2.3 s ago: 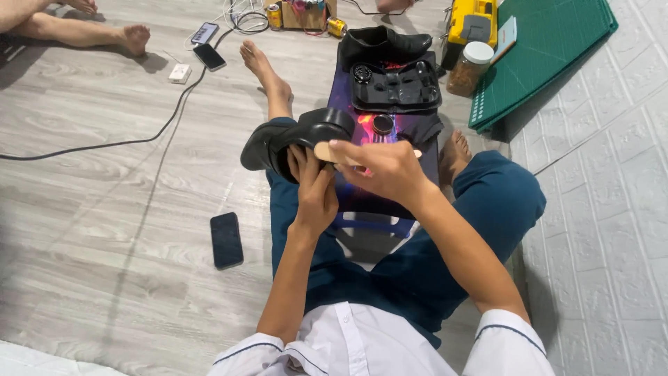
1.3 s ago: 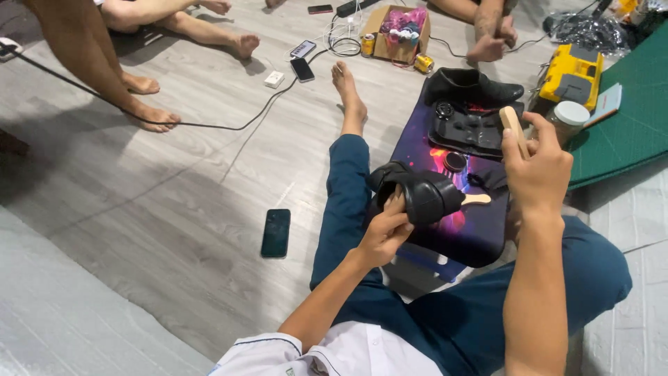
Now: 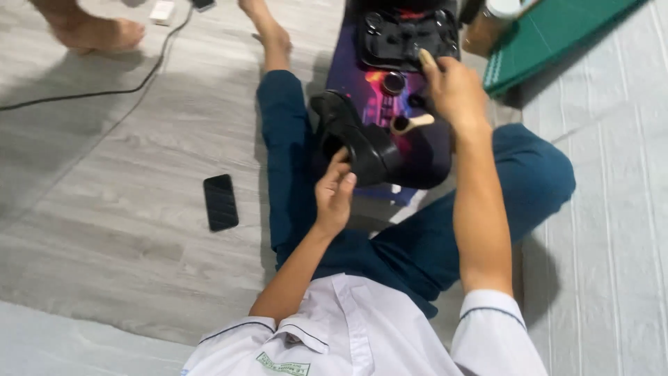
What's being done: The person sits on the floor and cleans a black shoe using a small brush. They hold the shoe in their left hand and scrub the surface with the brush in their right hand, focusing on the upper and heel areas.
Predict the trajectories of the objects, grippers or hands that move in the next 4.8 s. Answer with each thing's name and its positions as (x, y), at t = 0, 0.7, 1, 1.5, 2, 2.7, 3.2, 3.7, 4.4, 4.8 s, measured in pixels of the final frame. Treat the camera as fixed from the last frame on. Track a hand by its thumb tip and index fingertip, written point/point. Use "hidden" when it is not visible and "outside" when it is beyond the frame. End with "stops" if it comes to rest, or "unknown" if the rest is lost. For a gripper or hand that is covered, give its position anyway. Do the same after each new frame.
black leather shoe: (355, 138) (342, 145) (340, 146) (336, 145) (327, 136) (331, 132) (321, 130) (279, 130) (270, 118) (273, 128)
wooden shoe brush: (430, 67) (409, 82) (405, 84) (406, 72) (339, 157) (332, 171) (337, 161) (346, 129) (324, 119) (324, 121)
left hand: (355, 178)/(364, 173) (334, 176)/(334, 136) (327, 176)/(337, 135) (307, 180)/(333, 169) (300, 161)/(308, 172) (304, 167)/(312, 174) (310, 158)/(315, 171) (283, 139)/(299, 137) (279, 134)/(286, 142) (303, 141)/(302, 125)
right hand: (430, 68)/(436, 71) (414, 89)/(414, 79) (414, 91)/(412, 84) (407, 80)/(411, 74) (344, 163)/(328, 146) (337, 181)/(321, 163) (345, 172)/(329, 153) (353, 137)/(340, 117) (328, 123)/(313, 98) (333, 118)/(318, 92)

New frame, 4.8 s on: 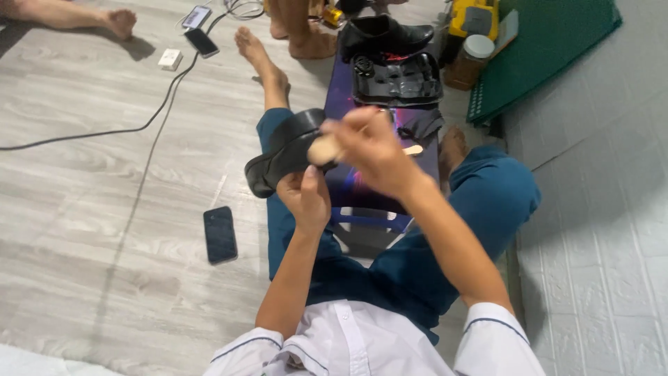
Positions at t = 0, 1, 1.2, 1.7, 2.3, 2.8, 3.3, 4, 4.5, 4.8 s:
black leather shoe: (286, 151) (273, 160) (285, 141) (288, 146) (303, 162) (302, 163) (299, 162) stops
wooden shoe brush: (333, 145) (341, 138) (386, 87) (411, 109) (398, 110) (395, 114) (395, 113) (392, 114) (394, 112) (400, 109)
left hand: (312, 163)/(312, 150) (318, 154)/(327, 169) (283, 163)/(286, 148) (293, 159)/(287, 146) (334, 162)/(325, 157) (334, 163)/(324, 158) (331, 164)/(321, 159) stops
right hand: (341, 143)/(329, 120) (342, 136)/(332, 118) (388, 92)/(386, 77) (417, 119)/(419, 104) (402, 117)/(401, 104) (399, 119)/(397, 111) (400, 120)/(398, 105) (397, 118)/(397, 109) (401, 119)/(398, 108) (405, 117)/(404, 105)

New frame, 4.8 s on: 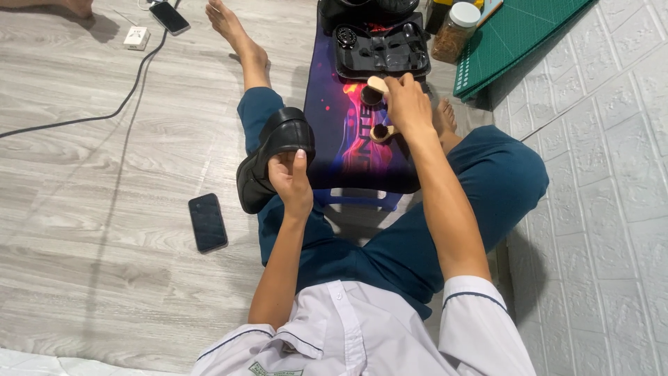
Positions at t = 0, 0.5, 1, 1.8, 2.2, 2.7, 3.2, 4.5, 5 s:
black leather shoe: (273, 149) (275, 145) (271, 141) (276, 137) (274, 137) (259, 149) (262, 145) (268, 133) (286, 94)
wooden shoe brush: (382, 87) (380, 86) (313, 135) (316, 118) (312, 112) (295, 133) (306, 119) (301, 137) (332, 98)
left hand: (305, 150)/(295, 144) (302, 150)/(292, 142) (302, 153)/(290, 139) (294, 152)/(284, 137) (296, 153)/(286, 140) (306, 155)/(295, 143) (306, 151)/(292, 134) (278, 157)/(270, 143) (269, 119)/(272, 98)
right hand: (387, 95)/(386, 82) (385, 92)/(384, 82) (323, 138)/(306, 124) (332, 119)/(315, 114) (324, 115)/(312, 107) (310, 132)/(295, 131) (322, 120)/(306, 111) (313, 137)/(298, 123) (340, 107)/(328, 76)

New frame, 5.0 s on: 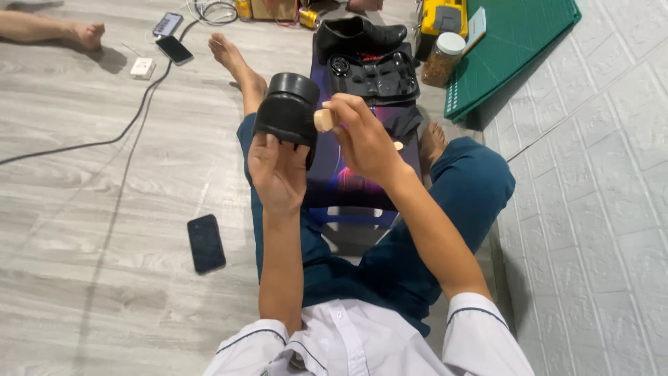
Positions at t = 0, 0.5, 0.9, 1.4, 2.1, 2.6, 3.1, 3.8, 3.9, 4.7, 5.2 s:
black leather shoe: (286, 115) (285, 123) (285, 119) (279, 120) (286, 110) (261, 136) (268, 137) (271, 142) (275, 142) (278, 143) (275, 138)
wooden shoe brush: (329, 118) (328, 120) (324, 127) (318, 122) (308, 118) (376, 36) (303, 137) (314, 121) (300, 136) stops
left hand: (270, 138)/(273, 119) (261, 147)/(269, 124) (261, 147)/(265, 124) (260, 150)/(264, 132) (273, 141)/(274, 121) (223, 153)/(235, 132) (245, 154)/(251, 143) (227, 158)/(234, 134) (231, 154)/(240, 143) (233, 147)/(244, 144) (235, 151)/(248, 135)
right hand: (336, 126)/(325, 99) (339, 122)/(328, 103) (331, 127)/(323, 109) (328, 123)/(318, 104) (332, 110)/(315, 98) (379, 51)/(378, 28) (309, 147)/(304, 121) (323, 127)/(320, 116) (316, 123)/(311, 117) (317, 137)/(306, 119) (317, 137)/(310, 121)

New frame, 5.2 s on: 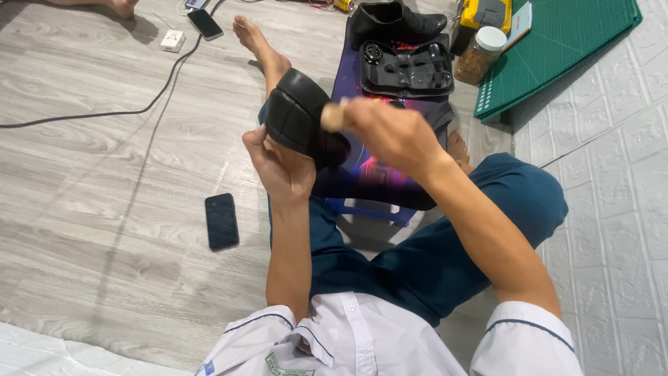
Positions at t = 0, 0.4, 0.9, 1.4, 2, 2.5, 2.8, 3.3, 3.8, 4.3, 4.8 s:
black leather shoe: (303, 119) (302, 119) (304, 116) (291, 115) (284, 119) (295, 121) (296, 119) (288, 116) (296, 121) (304, 122) (297, 122)
wooden shoe brush: (338, 117) (342, 123) (355, 100) (340, 102) (415, 96) (402, 108) (402, 110) (370, 90) (343, 122) (353, 110) (364, 101)
left hand: (262, 130)/(276, 114) (270, 133)/(280, 113) (295, 142)/(297, 116) (297, 143)/(293, 116) (310, 150)/(298, 121) (319, 149)/(308, 127) (308, 145)/(301, 127) (257, 137)/(274, 106) (270, 141)/(277, 114) (283, 143)/(293, 123) (315, 153)/(309, 126)
right hand: (350, 120)/(344, 102) (347, 133)/(345, 111) (362, 111)/(358, 86) (364, 120)/(361, 103) (422, 107)/(422, 102) (408, 112)/(411, 109) (407, 113)/(411, 114) (374, 103)/(378, 83) (347, 127)/(354, 113) (354, 111)/(365, 115) (366, 112)/(367, 99)

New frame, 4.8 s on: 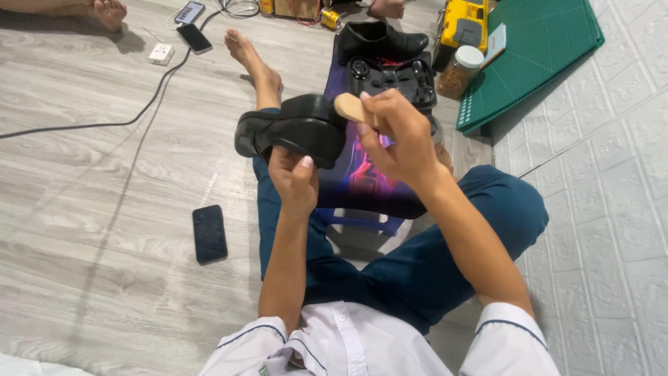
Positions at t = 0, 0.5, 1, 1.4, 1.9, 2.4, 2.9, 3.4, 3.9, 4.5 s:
black leather shoe: (292, 129) (274, 143) (262, 149) (261, 147) (250, 148) (260, 151) (261, 151) (262, 151) (292, 133) (294, 135)
wooden shoe brush: (358, 110) (359, 115) (340, 129) (361, 112) (360, 109) (358, 112) (358, 111) (363, 109) (345, 131) (333, 129)
left hand: (309, 159)/(303, 133) (348, 173)/(338, 147) (363, 171)/(350, 152) (349, 164)/(339, 151) (333, 158)/(337, 153) (351, 161)/(334, 157) (342, 165)/(336, 153) (342, 169)/(335, 150) (289, 166)/(288, 140) (246, 146)/(266, 123)
right hand: (361, 121)/(362, 108) (364, 124)/(362, 114) (348, 134)/(344, 121) (365, 119)/(370, 115) (365, 116)/(368, 112) (363, 118)/(363, 110) (362, 117)/(366, 113) (370, 116)/(369, 105) (346, 133)/(341, 115) (343, 136)/(330, 121)

